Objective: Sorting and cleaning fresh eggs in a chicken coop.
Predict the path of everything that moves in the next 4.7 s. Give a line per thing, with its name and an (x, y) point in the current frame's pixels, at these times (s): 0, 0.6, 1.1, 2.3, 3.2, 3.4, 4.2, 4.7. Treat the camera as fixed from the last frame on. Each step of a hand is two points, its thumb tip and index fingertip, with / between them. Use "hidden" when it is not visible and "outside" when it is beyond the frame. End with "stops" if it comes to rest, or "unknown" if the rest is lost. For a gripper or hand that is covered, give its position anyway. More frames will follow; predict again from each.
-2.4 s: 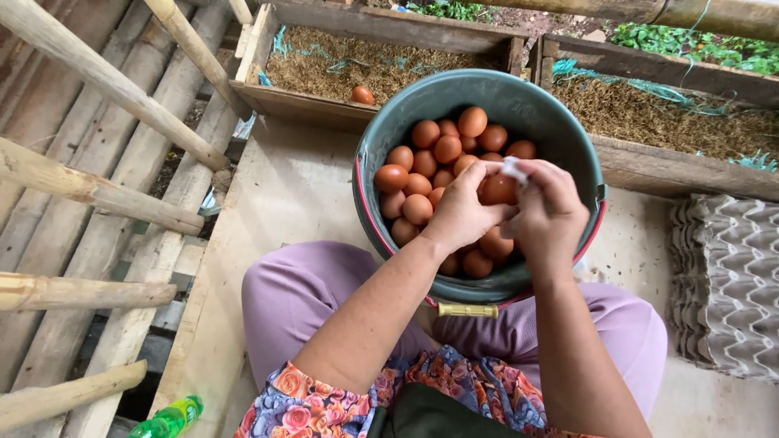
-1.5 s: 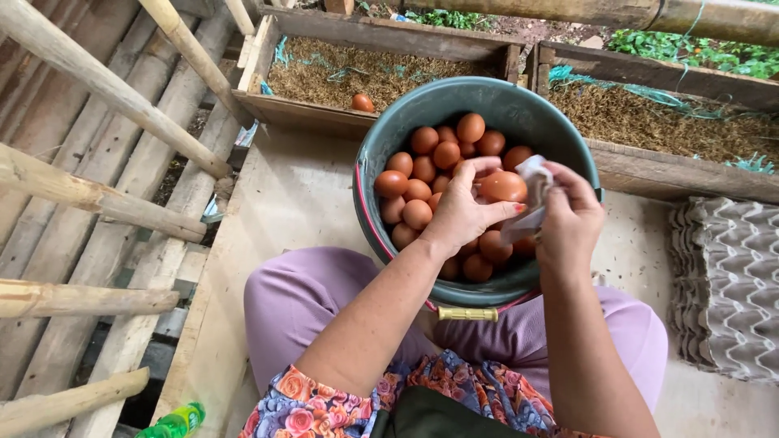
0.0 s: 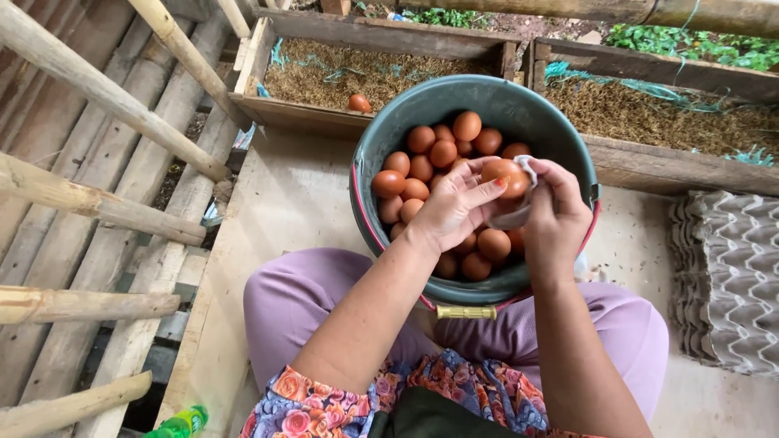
white wiping cloth: (523, 195) (531, 192) (519, 180) (519, 178) (518, 185) (525, 199) (528, 199) (513, 190)
left hand: (504, 179)/(498, 158) (513, 195)/(495, 145) (520, 200)/(510, 159) (515, 188)/(507, 158) (508, 180)/(504, 166) (506, 175)/(504, 171) (522, 206)/(503, 167) (519, 213)/(504, 167)
right hand: (540, 182)/(529, 168) (552, 188)/(544, 168) (537, 187)/(522, 173) (532, 184)/(523, 170) (529, 184)/(523, 172) (544, 187)/(539, 166) (548, 186)/(545, 164) (526, 181)/(529, 172)

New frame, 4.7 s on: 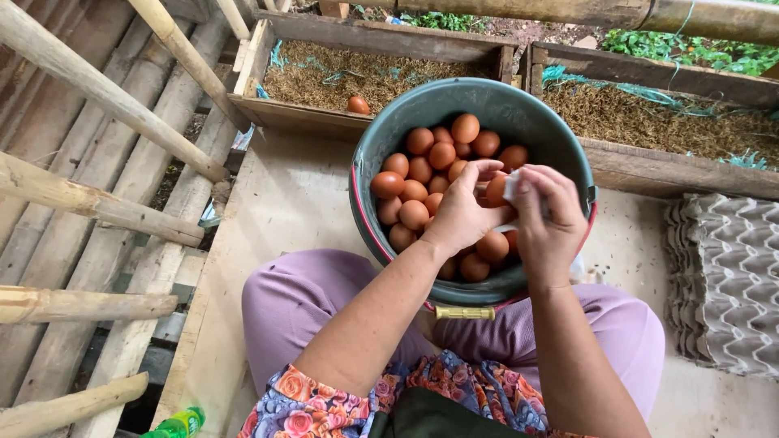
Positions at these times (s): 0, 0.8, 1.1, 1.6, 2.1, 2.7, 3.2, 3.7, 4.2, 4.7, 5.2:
white wiping cloth: (512, 189) (535, 187) (503, 200) hidden hidden (506, 204) (523, 199) (504, 203) (511, 193) (500, 204) (520, 196)
brown egg: (498, 191) (515, 168) (414, 96) (370, 84) (376, 87) (391, 101) stops
left hand: (518, 212)/(503, 166) (519, 194)/(496, 148) (414, 115)/(393, 75) (371, 95)/(365, 75) (376, 88)/(370, 67) (500, 230)/(499, 177) (524, 202)/(505, 180) (472, 191)/(469, 145) (516, 202)/(499, 186) (498, 185)/(489, 179) (511, 181)/(483, 165)
right hand: (526, 179)/(528, 170) (548, 181)/(546, 169) (522, 190)/(519, 176) unknown

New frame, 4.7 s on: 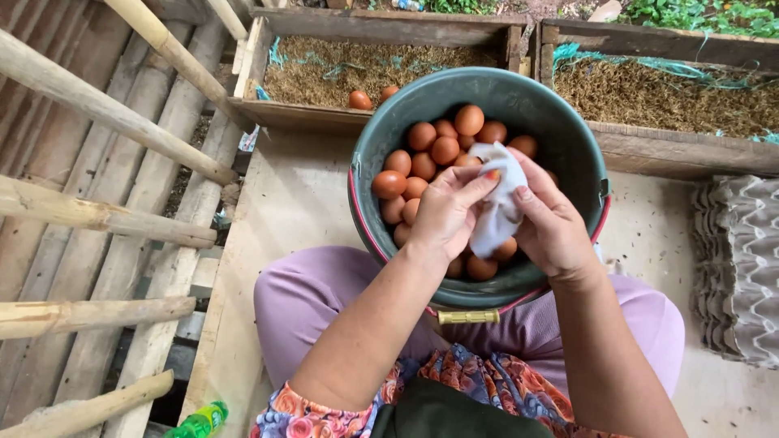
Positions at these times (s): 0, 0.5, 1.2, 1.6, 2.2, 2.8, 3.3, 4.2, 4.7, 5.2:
white wiping cloth: (498, 195) (519, 185) (526, 191) (487, 176) (520, 168) (540, 170) (498, 174) (513, 167) (531, 170) (510, 175)
brown egg: hidden hidden (459, 226) (478, 214) (499, 190) (500, 190) (493, 200) (501, 200) (502, 198) (495, 202)
left hand: (495, 175)/(486, 170) (509, 170)/(482, 155) (466, 234)/(465, 210) (483, 172)/(489, 165) (487, 178)/(490, 172) (494, 184)/(493, 166) (493, 182)/(495, 162) (492, 175)/(501, 178) (494, 172)/(498, 183) (490, 177)/(494, 176)
right hand: (523, 185)/(518, 148) (541, 178)/(541, 149) (543, 181)/(551, 153) (495, 196)/(479, 184) (530, 186)/(528, 161) (534, 188)/(548, 164) (508, 192)/(508, 176) (530, 177)/(522, 170) (546, 176)/(537, 167) (524, 184)/(518, 175)

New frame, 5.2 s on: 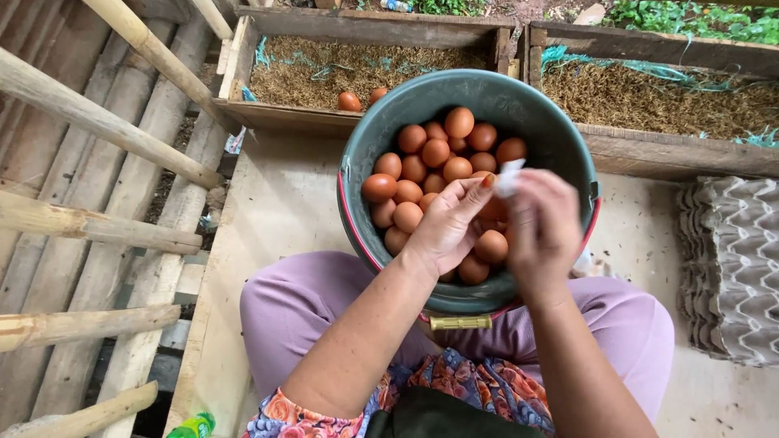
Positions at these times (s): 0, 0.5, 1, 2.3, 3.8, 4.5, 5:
white wiping cloth: (509, 178) (488, 175) (505, 177) (524, 181) (520, 182) (526, 178) (530, 175)
brown egg: (493, 204) (483, 204) (494, 203) (503, 200) (506, 201) (508, 206) (523, 207)
left hand: (488, 179)/(491, 178) (478, 171)/(494, 166) (488, 180)/(487, 168) (516, 227)/(505, 170) (525, 220)/(508, 173) (514, 228)/(503, 175) (536, 228)/(518, 180)
right hand: (523, 186)/(517, 177) (498, 189)/(494, 181) (522, 182)/(516, 175) (543, 182)/(534, 173) (540, 191)/(532, 180) (543, 190)/(534, 182) (548, 182)/(537, 170)

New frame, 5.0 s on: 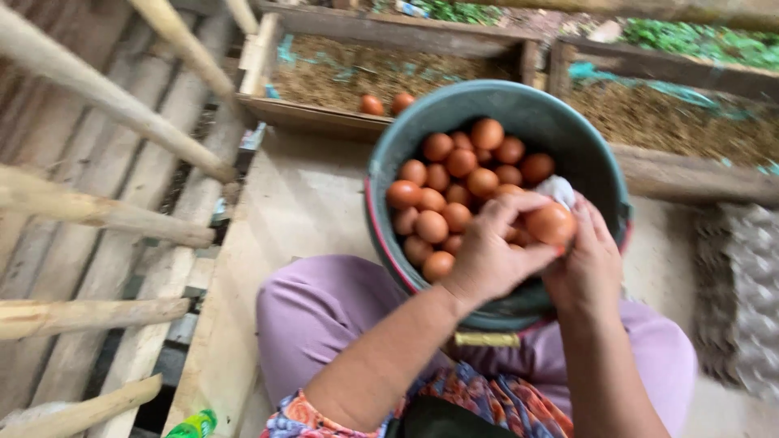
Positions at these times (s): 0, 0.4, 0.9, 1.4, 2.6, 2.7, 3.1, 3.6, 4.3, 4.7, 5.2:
white wiping cloth: (556, 192) (508, 226) (522, 237) (533, 244) (535, 178) (528, 184) (525, 187) (542, 179) (532, 188) (531, 189) (551, 181)
brown egg: (550, 224) (441, 135) (376, 77) hidden (387, 97) stops
left hand: (563, 246)/(550, 197) (469, 159)/(434, 119) (380, 92)/(378, 68) (386, 88)/(391, 71) (517, 205)/(504, 164) (516, 200)/(508, 177) (502, 184)/(511, 170) (503, 182)/(506, 183) (504, 184)/(513, 171) (511, 193)/(517, 184) (526, 218)/(517, 174)
right hand: (575, 200)/(564, 188) (534, 195)/(513, 185) unknown

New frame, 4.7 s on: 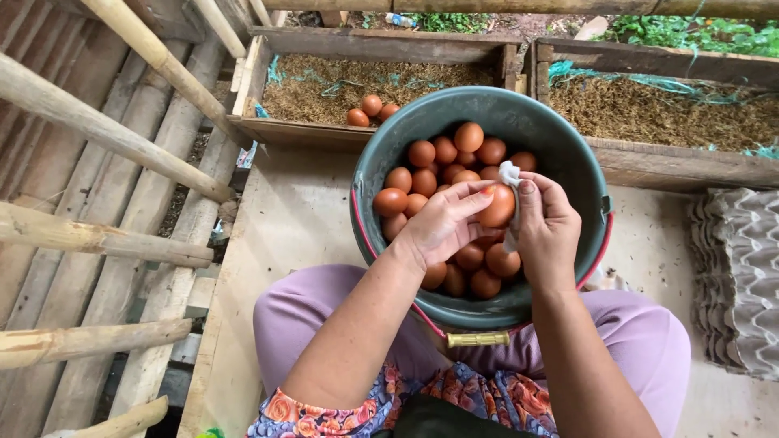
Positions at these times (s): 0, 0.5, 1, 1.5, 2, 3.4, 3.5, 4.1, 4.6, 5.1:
white wiping cloth: (511, 185) (528, 176) (503, 179) (484, 182) (505, 182) (523, 193) (533, 187) (521, 174) (506, 182) (519, 185)
brown egg: (494, 206) (496, 199) (485, 206) (479, 210) (492, 205) (504, 198) (501, 198) (500, 199) (500, 206) (503, 204)
left hand: (493, 190)/(500, 181) (508, 213)/(499, 172) (506, 229)/(494, 192) (495, 229)/(491, 192) (508, 230)/(501, 177) (511, 215)/(496, 169) (511, 218)/(497, 172) (512, 216)/(507, 168) (513, 228)/(505, 179) (515, 221)/(505, 169)
right hand: (526, 186)/(520, 176) (531, 188)/(525, 180) (506, 197)/(506, 186) (495, 194)/(496, 185) (527, 191)/(522, 182) (541, 189)/(533, 179) (549, 192)/(541, 180) (533, 192)/(526, 180) (525, 187)/(517, 180) (540, 188)/(531, 179)

